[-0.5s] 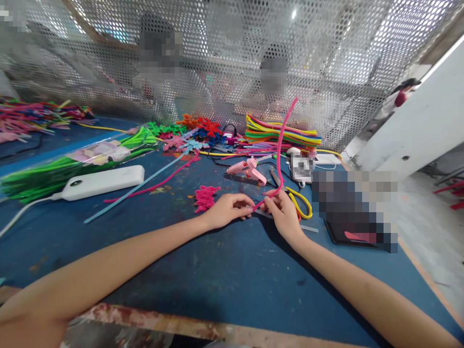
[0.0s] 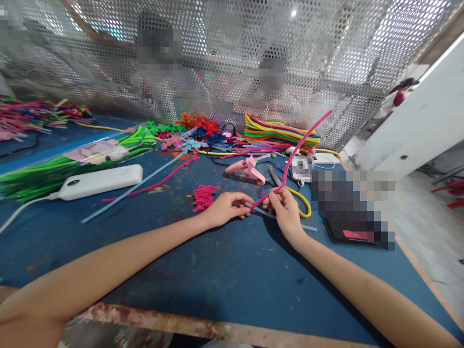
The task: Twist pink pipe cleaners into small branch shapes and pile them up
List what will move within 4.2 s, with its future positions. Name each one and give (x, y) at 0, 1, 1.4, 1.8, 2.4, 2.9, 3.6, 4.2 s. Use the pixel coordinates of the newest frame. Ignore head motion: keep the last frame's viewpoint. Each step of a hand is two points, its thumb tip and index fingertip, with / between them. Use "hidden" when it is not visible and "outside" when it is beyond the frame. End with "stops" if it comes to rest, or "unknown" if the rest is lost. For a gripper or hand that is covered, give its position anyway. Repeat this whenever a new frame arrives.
pink pipe cleaner: (289, 162) (256, 173) (252, 180) (252, 185) (262, 217) (266, 218) (248, 217) (253, 198)
thin translucent plastic stick: (276, 217) (295, 225) (295, 225) (296, 224) (296, 225) (278, 225) (261, 225) (301, 230)
left hand: (253, 211)/(255, 206) (252, 208)/(253, 206) (252, 208)/(254, 207) (253, 211)/(254, 210) (253, 210)/(255, 209) (253, 221)/(259, 222) (245, 217)/(250, 218) (247, 224)/(249, 223)
right hand: (271, 193)/(271, 194) (259, 214)/(249, 204) (264, 218)/(254, 205) (255, 219)/(252, 206) (261, 207)/(256, 205) (259, 201)/(265, 205) (256, 226)/(254, 202) (260, 220)/(254, 228)

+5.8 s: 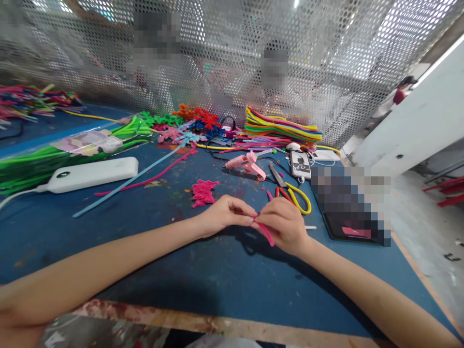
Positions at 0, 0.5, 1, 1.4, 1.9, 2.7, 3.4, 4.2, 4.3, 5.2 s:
pink pipe cleaner: (266, 234) (277, 197) (264, 194) (261, 218) (275, 248) (282, 196) (258, 212) (278, 267) (267, 271) (241, 286)
thin translucent plastic stick: (308, 227) (301, 238) (314, 218) (304, 217) (313, 210) (315, 229) (311, 226) (320, 221) (316, 217) (313, 230)
left hand: (256, 225)/(257, 220) (255, 222)/(254, 216) (255, 210)/(252, 207) (258, 219)/(254, 215) (259, 221)/(258, 217) (258, 222)/(257, 218) (257, 216)/(256, 211) (255, 212)/(255, 207) (255, 213)/(255, 207) (259, 240)/(259, 233)
right hand: (256, 226)/(255, 227) (302, 174)/(306, 175) (265, 214)/(255, 206) (261, 213)/(254, 211) (265, 227)/(258, 226) (258, 209)/(268, 207) (262, 212)/(257, 213) (269, 215)/(255, 213) (270, 214)/(257, 214) (264, 250)/(267, 247)

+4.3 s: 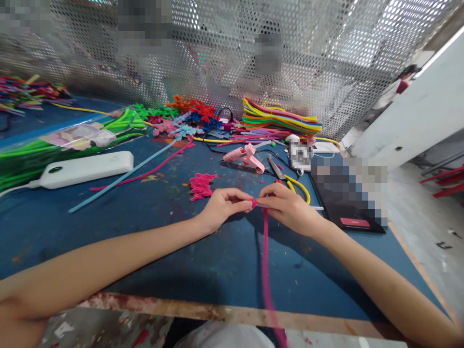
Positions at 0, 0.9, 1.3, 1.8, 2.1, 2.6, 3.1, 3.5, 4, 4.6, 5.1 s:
pink pipe cleaner: (265, 261) (240, 276) (259, 281) (262, 179) (262, 179) (261, 215) (260, 260) (268, 273) (280, 181) (279, 178) (259, 205)
thin translucent plastic stick: (315, 208) (312, 221) (309, 222) (310, 223) (311, 223) (313, 205) (313, 217) (310, 215) (318, 230) (313, 223) (308, 223)
left hand: (254, 205)/(253, 200) (258, 232)/(257, 225) (257, 232)/(256, 228) (256, 212)/(255, 208) (255, 211)/(253, 205) (256, 221)/(254, 216) (256, 218)/(252, 213) (255, 229)/(248, 221) (256, 218)/(253, 215) (256, 216)/(252, 211) (256, 215)/(251, 211)
right hand: (268, 206)/(255, 206) (262, 241)/(265, 239) (259, 240)/(262, 242) (257, 205)/(262, 203) (260, 212)/(256, 209) (266, 211)/(264, 213) (260, 222)/(261, 222) (259, 231)/(260, 233) (255, 211)/(263, 210) (258, 208)/(262, 207) (263, 211)/(256, 213)

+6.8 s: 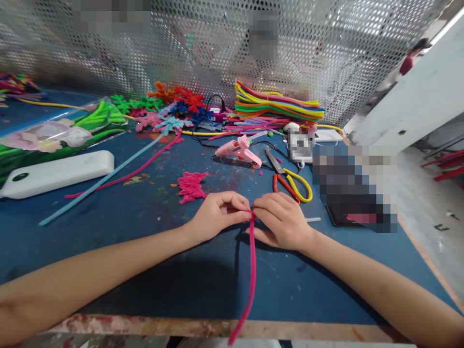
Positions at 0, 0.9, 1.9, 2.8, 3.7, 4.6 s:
pink pipe cleaner: (253, 269) (255, 189) (258, 215) (258, 215) (259, 226) (259, 229)
thin translucent plastic stick: (310, 219) (304, 210) (297, 197) (309, 201) stops
left hand: (251, 218)/(242, 215) (250, 212)/(243, 209) (248, 210)/(240, 209) (247, 212)/(246, 204) (246, 232)/(244, 217) (246, 237)/(244, 221)
right hand: (251, 233)/(251, 218) (254, 215)/(249, 209) (254, 216)/(248, 208) (260, 211)/(257, 205) (261, 224)/(259, 220) (260, 228)/(258, 222)

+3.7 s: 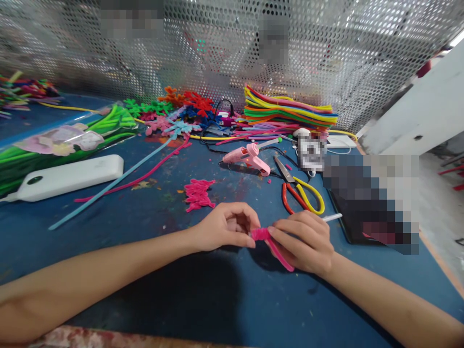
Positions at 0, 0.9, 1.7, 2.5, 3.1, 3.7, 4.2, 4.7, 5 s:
pink pipe cleaner: (270, 243) (269, 246) (269, 250) (271, 244) (290, 225) (286, 225) (283, 226) stops
thin translucent plastic stick: (327, 219) (326, 219) (327, 219) (327, 218) (327, 223) (323, 226) (301, 235) (302, 240) (303, 240)
left hand: (255, 249)/(253, 231) (256, 256)/(253, 236) (254, 260)/(253, 239) (257, 247)/(262, 232) (259, 219)/(260, 217) (256, 226)/(259, 223) (258, 217)/(257, 214) (260, 218)/(260, 217) (260, 217)/(260, 217)
right hand: (271, 239)/(270, 235) (270, 243)/(269, 238) (269, 245)/(269, 239) (269, 240)/(268, 234) (273, 223)/(268, 221) (272, 221)/(265, 219) (334, 200)/(326, 185) (363, 163)/(360, 154) (358, 164)/(355, 153)

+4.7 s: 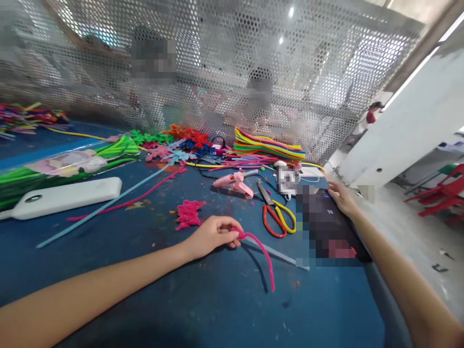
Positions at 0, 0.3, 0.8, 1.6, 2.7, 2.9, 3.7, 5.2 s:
pink pipe cleaner: (261, 245) (261, 245) (258, 249) (248, 240) (233, 243) (232, 245) (232, 243) (243, 232)
thin translucent plastic stick: (276, 253) (277, 253) (275, 254) (246, 233) (238, 228) (238, 229) (240, 225) (260, 211)
left hand: (242, 234)/(242, 235) (242, 233)/(243, 235) (243, 234)/(244, 234) (231, 233)/(237, 230) (217, 235)/(224, 229) (217, 238)/(224, 233) (221, 229)/(224, 226) (233, 240)/(230, 231)
right hand: (329, 190)/(327, 183) (326, 191)/(323, 182) (324, 192)/(321, 185) (257, 237)/(251, 233) (251, 229)/(245, 224) (251, 230)/(245, 224) (252, 226)/(247, 222) (244, 235)/(243, 234)

